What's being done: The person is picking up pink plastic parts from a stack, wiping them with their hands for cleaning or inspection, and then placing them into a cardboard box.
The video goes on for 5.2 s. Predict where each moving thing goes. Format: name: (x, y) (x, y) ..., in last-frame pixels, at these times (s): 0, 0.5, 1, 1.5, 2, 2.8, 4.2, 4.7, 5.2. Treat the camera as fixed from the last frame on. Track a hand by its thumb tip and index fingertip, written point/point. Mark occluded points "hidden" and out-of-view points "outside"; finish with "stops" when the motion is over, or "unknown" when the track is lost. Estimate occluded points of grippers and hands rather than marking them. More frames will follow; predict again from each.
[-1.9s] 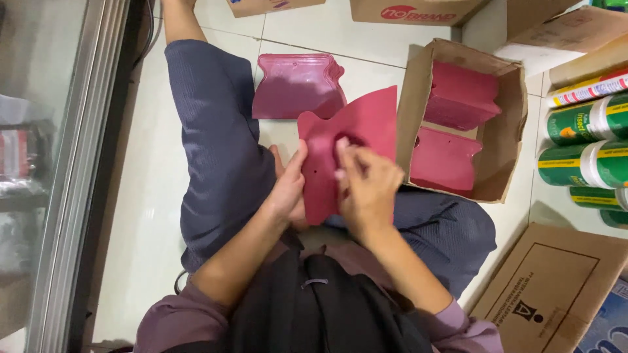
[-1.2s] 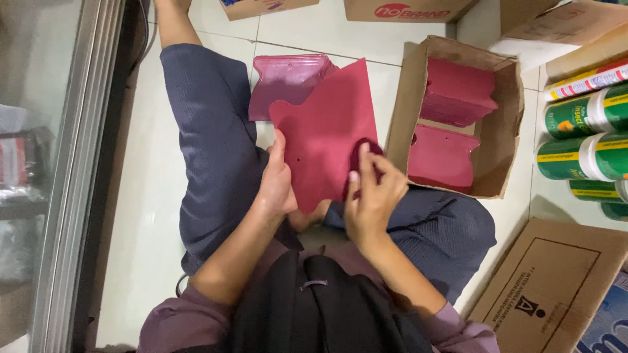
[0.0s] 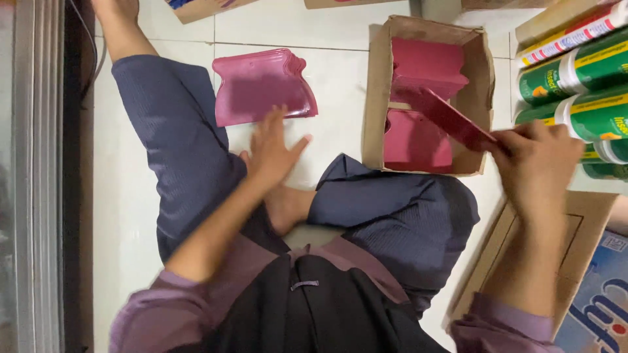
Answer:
pink plastic part: (456, 120) (437, 145) (425, 144) (410, 139) stops
pink plastic part: (264, 88) (264, 88) (275, 84) (277, 77) (279, 92) (269, 147) (253, 144) (177, 150) (162, 131)
dark red wiping cloth: (499, 149) (484, 122) (460, 121) (431, 120) (396, 119) (274, 127) (298, 126) (300, 146) (308, 149)
left hand: (307, 136)/(282, 105) (265, 107)/(241, 65) (260, 108)/(234, 58) (259, 95)/(256, 76) (273, 118)/(264, 98) (276, 136)/(286, 125) (251, 129)/(257, 128) (229, 120)/(265, 115) (208, 118)/(235, 109)
right hand: (484, 140)/(491, 133) (472, 131)/(475, 118) (456, 139)/(476, 121) (409, 134)/(410, 103) (407, 91)/(398, 78) (276, 150)/(260, 129) (305, 155)/(286, 134) (301, 166)/(292, 148) (317, 168)/(300, 153)

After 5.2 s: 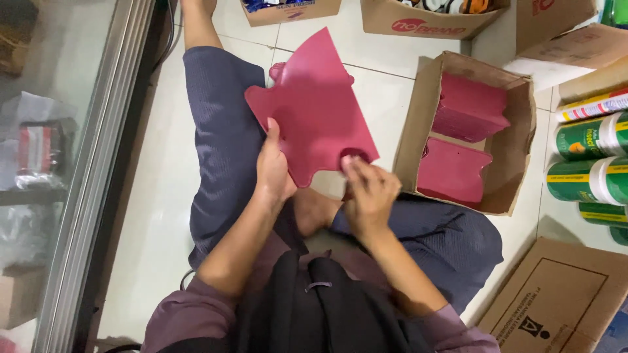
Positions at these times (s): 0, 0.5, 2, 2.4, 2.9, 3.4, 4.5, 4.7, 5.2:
pink plastic part: (314, 113) (366, 166) (357, 164) (358, 165) (359, 172) (334, 138) (424, 143) (497, 139) (454, 175)
dark red wiping cloth: (353, 160) hidden (358, 130) (417, 124) (359, 120) (377, 142) hidden hidden hidden
left hand: (271, 115)/(294, 112) (336, 170)/(340, 166) (323, 150)/(289, 145) (323, 148)/(281, 149) (329, 132)/(291, 139) (300, 130)/(298, 136) (377, 158)/(363, 127) (327, 116)/(311, 85) (304, 110)/(281, 64)
right hand: (359, 178)/(346, 162) (397, 144)/(382, 161) (343, 143)/(334, 122) (427, 125)/(432, 105) (356, 137)/(355, 109) (369, 154)/(374, 129) (470, 164)/(469, 157) (567, 165)/(564, 154) (483, 174)/(489, 160)

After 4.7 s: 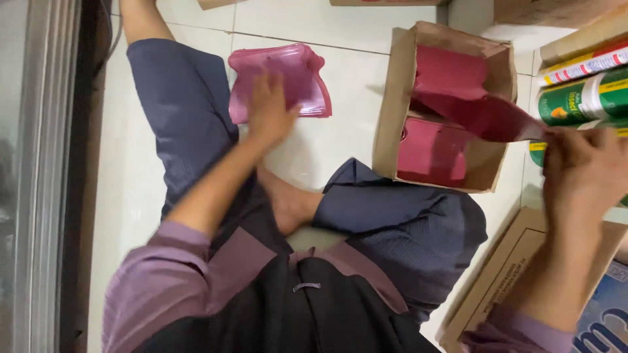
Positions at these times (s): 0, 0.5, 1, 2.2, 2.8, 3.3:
pink plastic part: (481, 116) (439, 154) (427, 152) (431, 162) stops
pink plastic part: (281, 84) (281, 84) (281, 95) (323, 150) (312, 147) (308, 147)
dark red wiping cloth: hidden hidden hidden (280, 160) (288, 168) (368, 127)
left hand: (300, 105)/(277, 72) (275, 99)/(244, 50) (277, 91)/(264, 81) (270, 147)/(256, 146) (266, 150)/(253, 151) (274, 144)/(257, 145)
right hand: (554, 139)/(550, 127) (468, 151)/(473, 136) (426, 153)/(437, 115) (272, 182)/(268, 165) (283, 192)/(275, 170) (369, 137)/(373, 112)

